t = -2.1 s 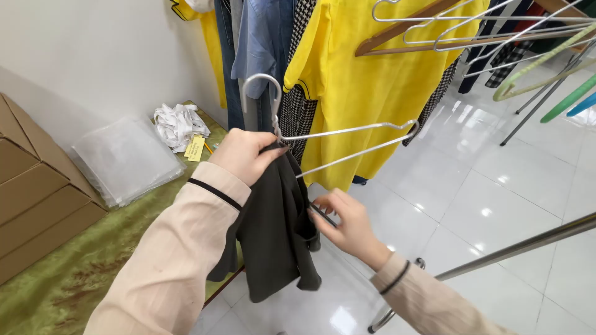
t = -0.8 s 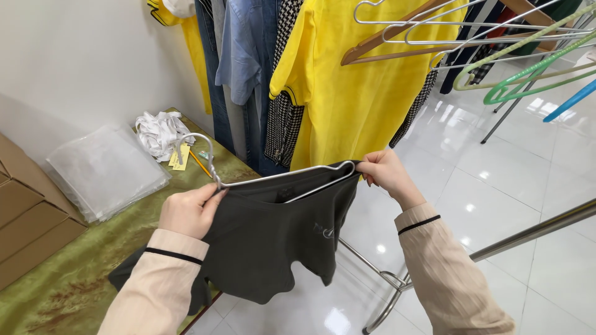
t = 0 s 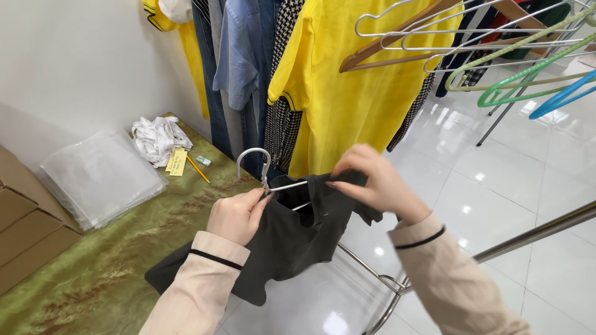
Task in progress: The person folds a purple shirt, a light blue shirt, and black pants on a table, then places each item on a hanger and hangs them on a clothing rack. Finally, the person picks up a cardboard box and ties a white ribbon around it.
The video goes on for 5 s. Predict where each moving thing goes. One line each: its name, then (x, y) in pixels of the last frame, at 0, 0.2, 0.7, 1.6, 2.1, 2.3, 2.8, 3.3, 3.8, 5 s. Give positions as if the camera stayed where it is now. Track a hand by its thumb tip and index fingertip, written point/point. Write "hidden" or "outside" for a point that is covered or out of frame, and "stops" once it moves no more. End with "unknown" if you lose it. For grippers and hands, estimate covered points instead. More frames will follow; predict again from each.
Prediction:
dark gray printed T-shirt: (284, 237) (289, 243) (322, 237) (303, 221) (281, 242) (279, 251) (310, 219) (351, 137) (379, 103) (409, 102)
silver metal hanger: (272, 193) (283, 191) (337, 164) (295, 151) (281, 198) (286, 214) (320, 136) (396, 16) outside outside
wooden hanger: (433, 33) (433, 33) (433, 33) (433, 33) outside (443, 16) (473, 30) (491, 44) (507, 25) outside
bunch of empty wire and plastic hangers: (512, 61) (512, 61) (512, 61) (512, 61) (512, 61) (515, 49) (577, 49) outside outside outside
left hand: (267, 200)/(266, 194) (279, 198)/(277, 191) (219, 172)/(200, 155) (296, 188)/(285, 198) (260, 238)/(248, 247) (263, 256)/(251, 263) (300, 172)/(289, 177) (366, 49)/(350, 54) outside outside
right hand: (331, 185)/(332, 177) (330, 197)/(331, 194) (383, 191)/(383, 210) (361, 129)/(354, 125) (366, 43)/(364, 46) (374, 53)/(376, 55) (426, 79)/(422, 82) (472, 76)/(441, 85) (440, 84)/(443, 106) (438, 81)/(440, 100)

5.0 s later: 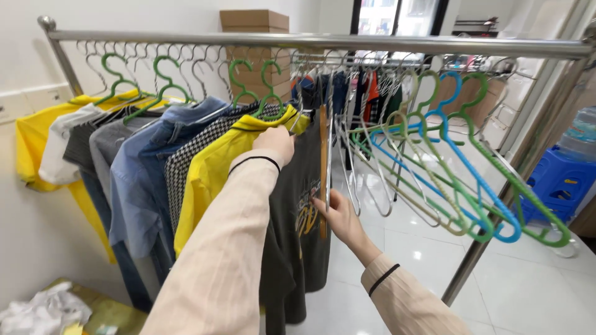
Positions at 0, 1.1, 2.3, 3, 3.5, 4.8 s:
dark gray printed T-shirt: (298, 219) outside stops
left hand: (294, 135)/(282, 139) outside unknown
right hand: (310, 201)/(319, 212) outside unknown

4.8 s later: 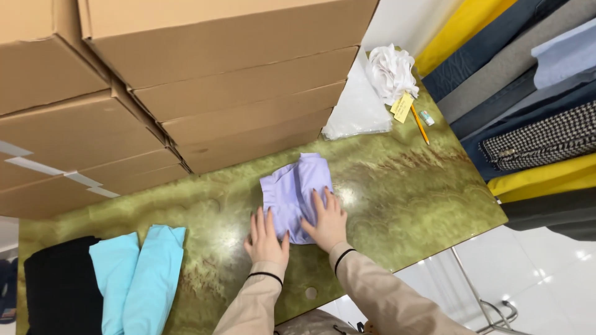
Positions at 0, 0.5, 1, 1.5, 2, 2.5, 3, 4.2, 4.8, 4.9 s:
lavender shorts: (296, 194) (316, 195) (306, 203) (319, 216) (315, 214) (363, 187) (317, 221) (316, 225) (292, 238) (291, 239)
left hand: (286, 232)/(270, 210) (280, 232)/(270, 207) (254, 212)/(260, 188) (288, 199)/(272, 173) (299, 229)/(285, 202) (331, 181)/(323, 176) (247, 207)/(241, 209) (256, 198)/(250, 192) (242, 210)/(245, 199) (242, 214)/(242, 200)
right hand: (301, 221)/(314, 192) (375, 208)/(391, 189) (340, 202)/(350, 184) (364, 225)/(373, 222) (342, 191)/(350, 188) (351, 180)/(354, 174) (328, 214)/(329, 197) (336, 179)/(337, 171) (286, 187)/(279, 184) (287, 188)/(281, 188)

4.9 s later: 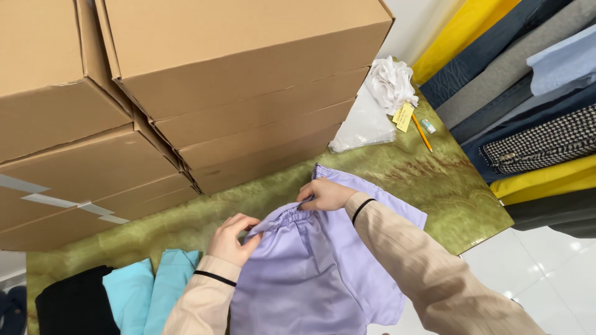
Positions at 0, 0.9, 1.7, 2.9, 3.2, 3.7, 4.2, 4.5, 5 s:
lavender shorts: (312, 261) (326, 283) outside outside outside outside outside outside outside
left hand: (261, 237)/(261, 224) (287, 238)/(282, 237) outside outside outside outside outside outside outside
right hand: (303, 208)/(296, 208) (329, 237)/(329, 231) (410, 295)/(412, 291) outside outside outside outside outside outside

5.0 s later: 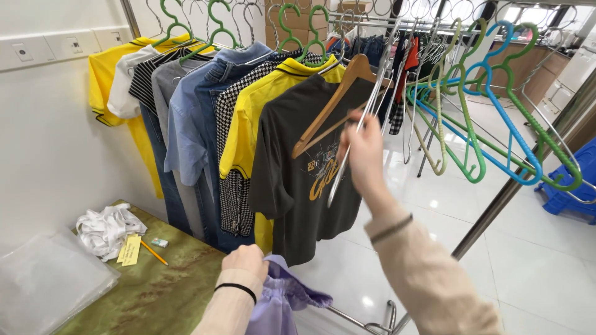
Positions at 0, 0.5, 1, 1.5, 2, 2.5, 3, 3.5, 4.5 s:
lavender shorts: (281, 296) (240, 326) outside outside outside outside outside outside outside
silver metal hanger: (359, 128) (300, 268) (301, 300) (295, 298) (286, 296) (241, 320) (233, 320) (206, 303) outside
left hand: (267, 262)/(256, 264) (217, 265)/(204, 269) (146, 304)/(125, 317) (122, 322)/outside (135, 322)/outside (202, 309)/(195, 317) (224, 322)/(216, 331) (196, 307)/(174, 332) outside
right hand: (351, 131)/(349, 116) (298, 300)/(293, 297) (340, 328)/outside (353, 305)/(340, 308) (346, 296)/(331, 300) (298, 311)/(281, 309) (280, 307)/(267, 307) outside (310, 280)/(309, 283)

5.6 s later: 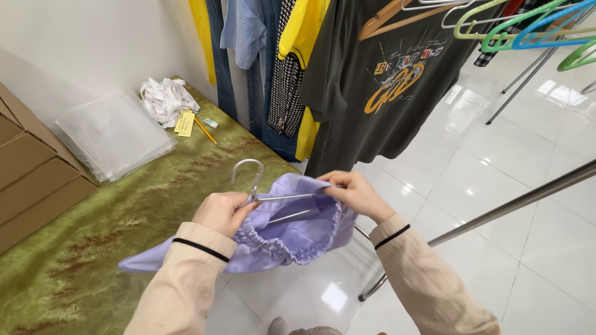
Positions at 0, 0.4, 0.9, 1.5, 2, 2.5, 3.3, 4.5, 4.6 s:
lavender shorts: (279, 228) (286, 239) (281, 237) (301, 219) (307, 225) (310, 178) (291, 191) (359, 103) (369, 91)
silver metal hanger: (265, 203) (267, 208) (276, 203) (314, 187) (337, 173) (306, 153) (269, 168) outside outside
bunch of empty wire and plastic hangers: (521, 26) (521, 26) (521, 26) (521, 26) (521, 26) (521, 26) (521, 26) outside outside
left hand: (257, 206)/(240, 216) (260, 203)/(239, 215) (236, 198)/(233, 207) (203, 188)/(204, 184) (197, 183)/(197, 200) (303, 177)/(290, 182) (256, 202)/(249, 206) (386, 28)/(378, 34) (413, 2)/(405, 7)
right hand: (326, 191)/(333, 199) (333, 218)/(321, 202) (336, 213)/(342, 222) (367, 206)/(380, 218) (385, 198)/(393, 212) (329, 195)/(324, 194) (411, 66)/(406, 68) (471, 6)/(493, 28) (476, 9)/(498, 28)

